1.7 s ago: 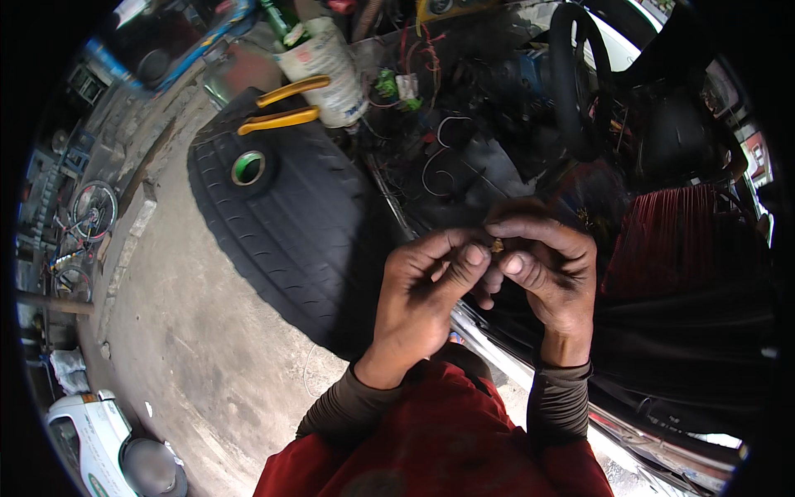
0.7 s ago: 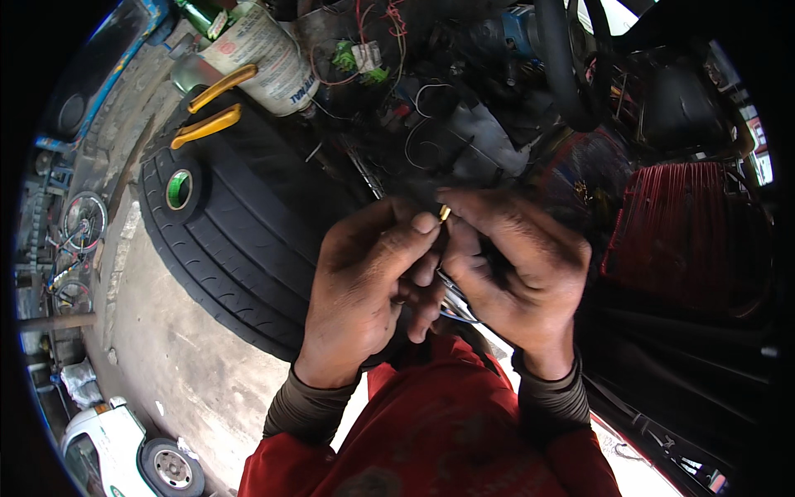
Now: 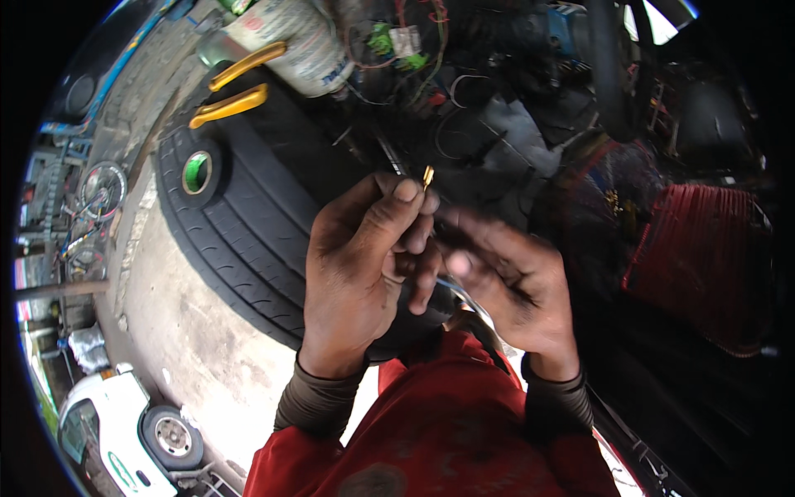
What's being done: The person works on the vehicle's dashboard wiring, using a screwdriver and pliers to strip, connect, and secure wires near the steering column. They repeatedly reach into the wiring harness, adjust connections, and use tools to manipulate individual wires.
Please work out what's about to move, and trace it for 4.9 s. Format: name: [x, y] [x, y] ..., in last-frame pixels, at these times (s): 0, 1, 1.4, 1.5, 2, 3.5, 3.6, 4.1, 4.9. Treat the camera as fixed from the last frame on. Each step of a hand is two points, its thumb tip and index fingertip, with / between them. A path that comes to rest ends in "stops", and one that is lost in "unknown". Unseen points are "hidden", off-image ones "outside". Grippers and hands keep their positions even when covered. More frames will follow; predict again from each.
thin wire with brass terminal: [422, 196] [487, 171] [498, 159] [499, 160] [469, 141] [471, 153] [471, 152] [480, 148] [495, 149]
left hand: [397, 178]/[424, 202] [482, 147]/[434, 114] [496, 141]/[463, 116] [495, 146]/[463, 121] [433, 99]/[384, 92] [459, 123]/[447, 113] [459, 122]/[447, 112] [469, 118]/[456, 105] [486, 141]/[481, 129]
right hand: [446, 263]/[438, 220] [499, 199]/[501, 177] [500, 179]/[497, 166] [500, 176]/[497, 162] [531, 175]/[527, 168] [481, 171]/[480, 170] [481, 171]/[479, 169] [490, 166]/[490, 162] [500, 163]/[496, 163]

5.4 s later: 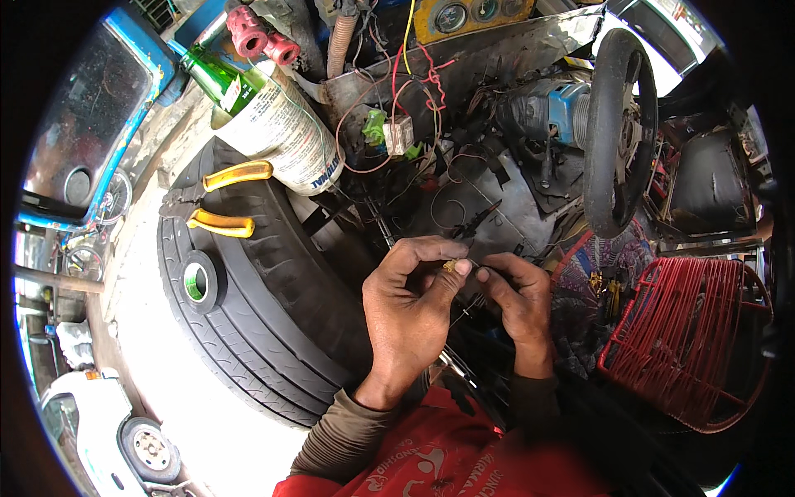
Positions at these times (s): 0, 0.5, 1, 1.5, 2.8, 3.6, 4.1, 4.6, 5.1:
thin wire with brass terminal: [476, 263] [474, 263] [479, 266] [464, 257] [469, 242] [513, 224] [511, 188] [517, 212] [531, 238]
left hand: [461, 263]/[455, 253] [462, 267]/[460, 254] [468, 269]/[465, 256] [448, 257]/[442, 251] [376, 228]/[374, 222] [502, 232]/[495, 222] [482, 173]/[476, 173] [472, 212]/[454, 193] [522, 246]/[518, 218]
right hand: [478, 272]/[477, 267] [478, 273]/[477, 267] [481, 273]/[479, 266] [471, 273]/[467, 264] [558, 261]/[558, 255] [535, 215]/[533, 215] [545, 180]/[545, 181] [544, 201]/[541, 200] [531, 247]/[529, 234]

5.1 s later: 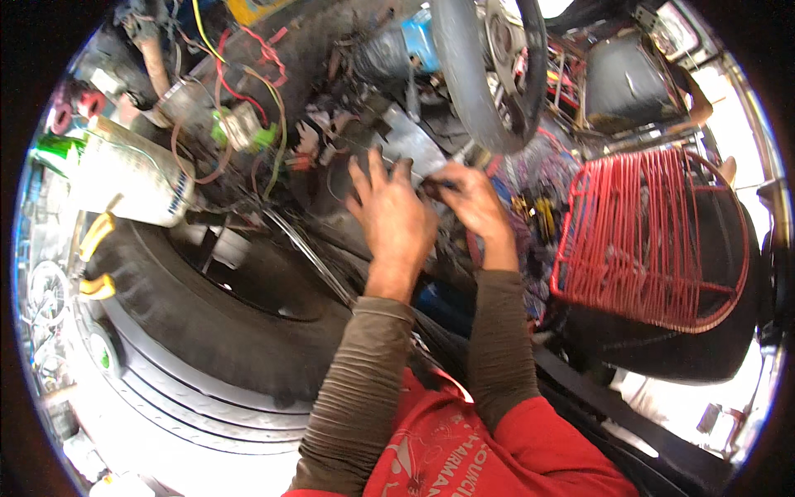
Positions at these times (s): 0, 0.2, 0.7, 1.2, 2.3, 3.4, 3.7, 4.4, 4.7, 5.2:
thin wire with brass terminal: [430, 181] [420, 194] [450, 260] [437, 255] [378, 210] [417, 253] [432, 319] [442, 393] [420, 419] [385, 444]
yellow and black cutting pliers: [544, 214] [544, 214] [544, 214] hidden [548, 223] [446, 296] [448, 344] [480, 366] [470, 401] [440, 456]
left hand: [418, 193]/[406, 166] [420, 200]/[413, 192] [438, 264]/[440, 257] [423, 269]/[425, 265] [369, 230]/[375, 221] [407, 265]/[407, 253] [427, 323]/[425, 311] [434, 399]/[423, 395] [412, 431]/[403, 425] [369, 466]/[381, 434]
right hand: [432, 192]/[426, 179] [429, 203]/[427, 191] [458, 262]/[456, 245] [454, 239]/[451, 227] [553, 211]/[556, 216] [430, 318]/[440, 292] [427, 359]/[440, 354] [450, 387]/[454, 369] [445, 404]/[444, 398] [404, 456]/[409, 431]

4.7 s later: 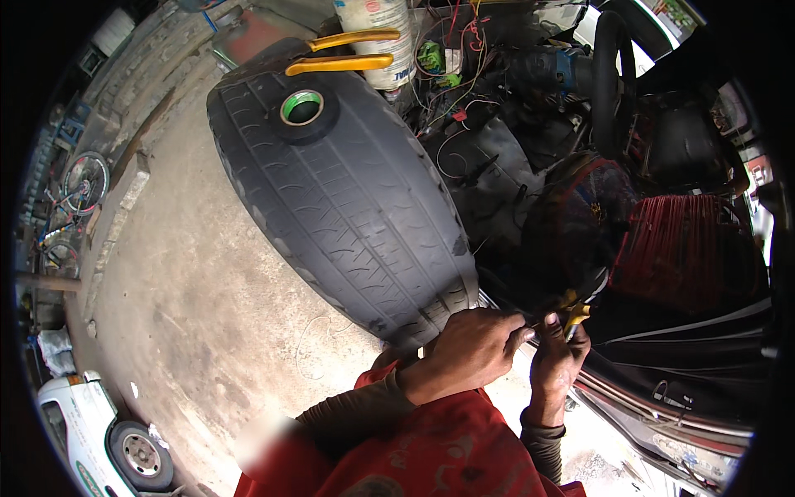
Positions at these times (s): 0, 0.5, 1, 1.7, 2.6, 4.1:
thin wire with brass terminal: [530, 327] [533, 310] [496, 284] [493, 279] [497, 291] [476, 265]
yellow and black cutting pliers: [576, 311] [576, 322] [564, 333] [510, 319] [510, 330] [531, 272]
left hand: [524, 336]/[512, 333] [526, 320]/[531, 300] [499, 301]/[506, 298] [488, 288]/[488, 270] [492, 292]/[495, 284] [474, 266]/[486, 232]
right hand: [556, 311]/[552, 311] [544, 328]/[549, 305] [539, 335]/[534, 325] [496, 346]/[518, 316] [487, 342]/[494, 336] [513, 306]/[522, 277]

